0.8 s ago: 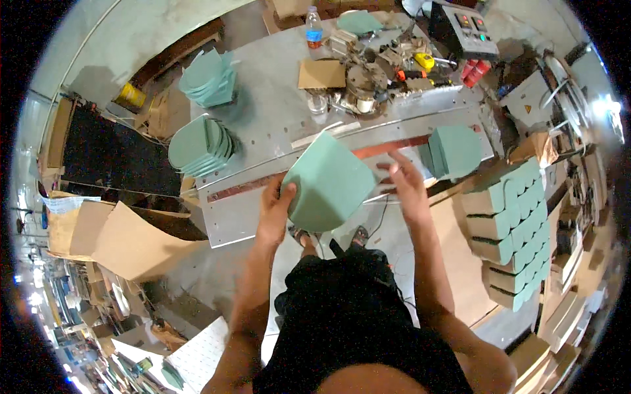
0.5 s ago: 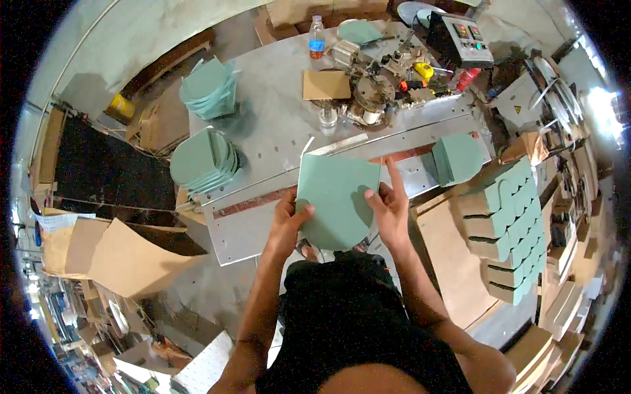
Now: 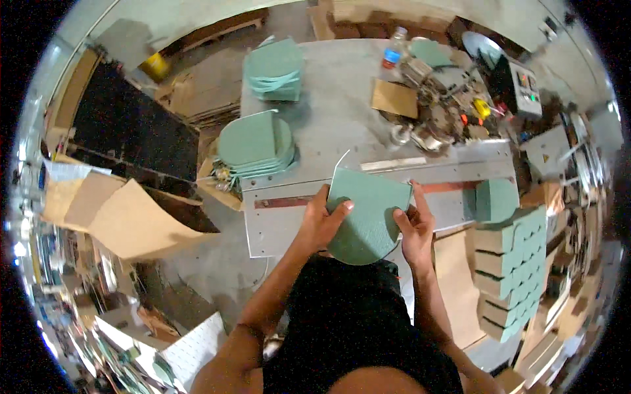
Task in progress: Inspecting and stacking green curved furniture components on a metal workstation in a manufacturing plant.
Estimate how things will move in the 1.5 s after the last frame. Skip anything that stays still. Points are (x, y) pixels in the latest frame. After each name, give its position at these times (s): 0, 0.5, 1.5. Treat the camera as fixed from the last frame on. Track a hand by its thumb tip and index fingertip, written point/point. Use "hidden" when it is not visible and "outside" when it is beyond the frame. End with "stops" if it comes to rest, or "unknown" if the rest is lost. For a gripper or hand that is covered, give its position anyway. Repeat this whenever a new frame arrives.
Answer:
green curved furniture panel: (367, 213) (285, 166) (268, 139)
left hand: (349, 203)/(340, 195) (273, 184)/(272, 179) (274, 162)/(279, 173)
right hand: (397, 212)/(410, 184) (309, 188)/(313, 182) (308, 133)/(311, 125)

